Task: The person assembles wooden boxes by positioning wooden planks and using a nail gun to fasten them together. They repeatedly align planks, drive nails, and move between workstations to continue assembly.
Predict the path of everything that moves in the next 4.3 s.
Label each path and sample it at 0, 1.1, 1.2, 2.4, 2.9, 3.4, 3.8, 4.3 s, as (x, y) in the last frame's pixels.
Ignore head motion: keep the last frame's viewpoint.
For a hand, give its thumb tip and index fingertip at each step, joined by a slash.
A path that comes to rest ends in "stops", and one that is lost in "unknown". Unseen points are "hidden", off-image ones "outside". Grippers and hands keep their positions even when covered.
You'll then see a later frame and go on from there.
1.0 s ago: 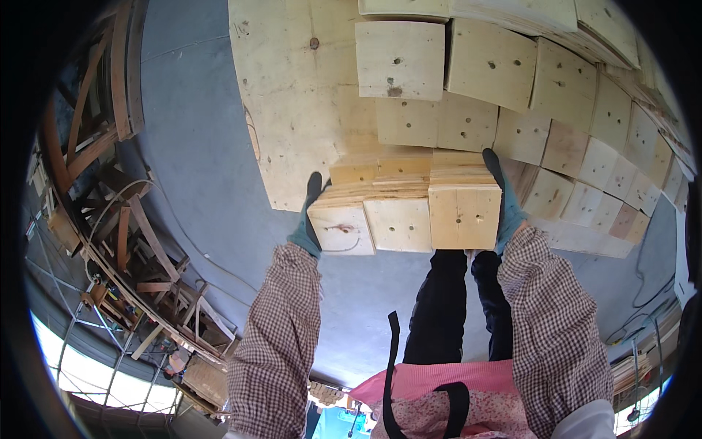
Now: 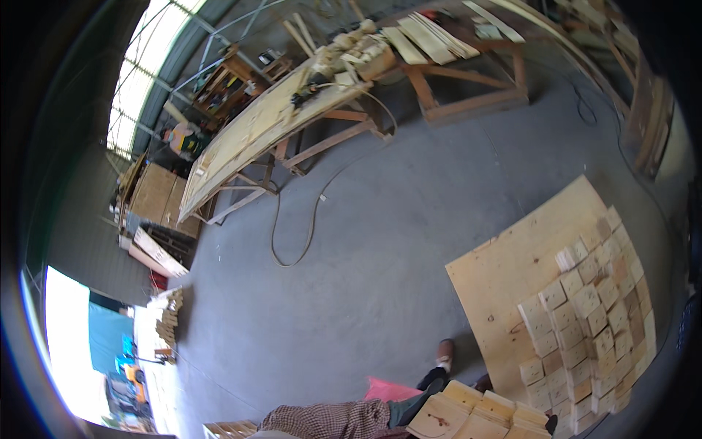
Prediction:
stack of wooden blocks: (480, 415) (280, 261) (275, 239) (247, 144) (252, 129) (257, 117) (256, 116) (264, 122)
square plywood block: (529, 426) (300, 238) (295, 216) (256, 130) (260, 120) (270, 109) (268, 106) (289, 111)
left hand: (437, 359)/(456, 376) (255, 275)/(275, 273) (248, 259)/(267, 256) (232, 158)/(244, 156) (239, 141)/(247, 139) (241, 126)/(248, 125) (246, 121)/(250, 122) (247, 121)/(251, 123)
right hand: (564, 381)/(540, 377) (295, 200)/(294, 224) (290, 184)/(287, 207) (259, 117)/(260, 130) (263, 107)/(262, 117) (270, 98)/(278, 102) (268, 97)/(274, 103) (289, 103)/(292, 111)

